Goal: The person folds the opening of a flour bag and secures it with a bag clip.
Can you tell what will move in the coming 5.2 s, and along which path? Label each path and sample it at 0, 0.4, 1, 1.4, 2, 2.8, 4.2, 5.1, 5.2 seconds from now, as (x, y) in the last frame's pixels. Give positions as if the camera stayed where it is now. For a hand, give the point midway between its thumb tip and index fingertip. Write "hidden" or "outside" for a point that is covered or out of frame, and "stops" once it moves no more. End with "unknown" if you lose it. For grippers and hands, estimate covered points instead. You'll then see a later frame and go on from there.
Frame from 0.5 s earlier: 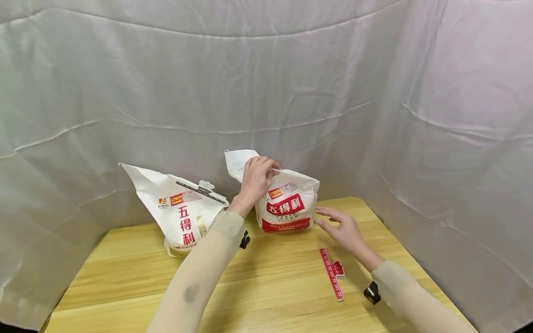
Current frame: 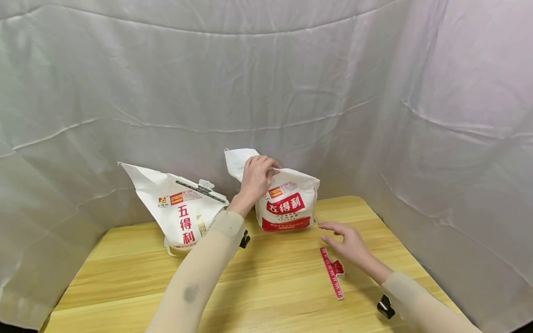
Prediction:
red bag clip: (332, 272) (332, 272) (332, 272) (332, 272) (332, 273) (331, 270) (327, 231) (328, 209) (327, 207)
right hand: (322, 232) (327, 245) (334, 256) (337, 262) (338, 267) (335, 263) (336, 227) (336, 208) (335, 206)

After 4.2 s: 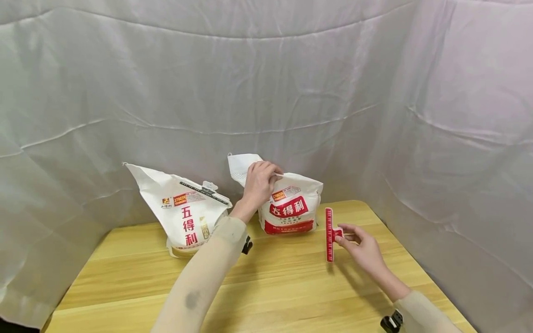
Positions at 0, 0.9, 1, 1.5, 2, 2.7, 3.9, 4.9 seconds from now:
red bag clip: (331, 235) (331, 213) (330, 211) (326, 201) (321, 194) (315, 184) (309, 173) (303, 178)
right hand: (339, 231) (339, 211) (339, 209) (335, 201) (329, 194) (326, 186) (318, 171) (309, 175)

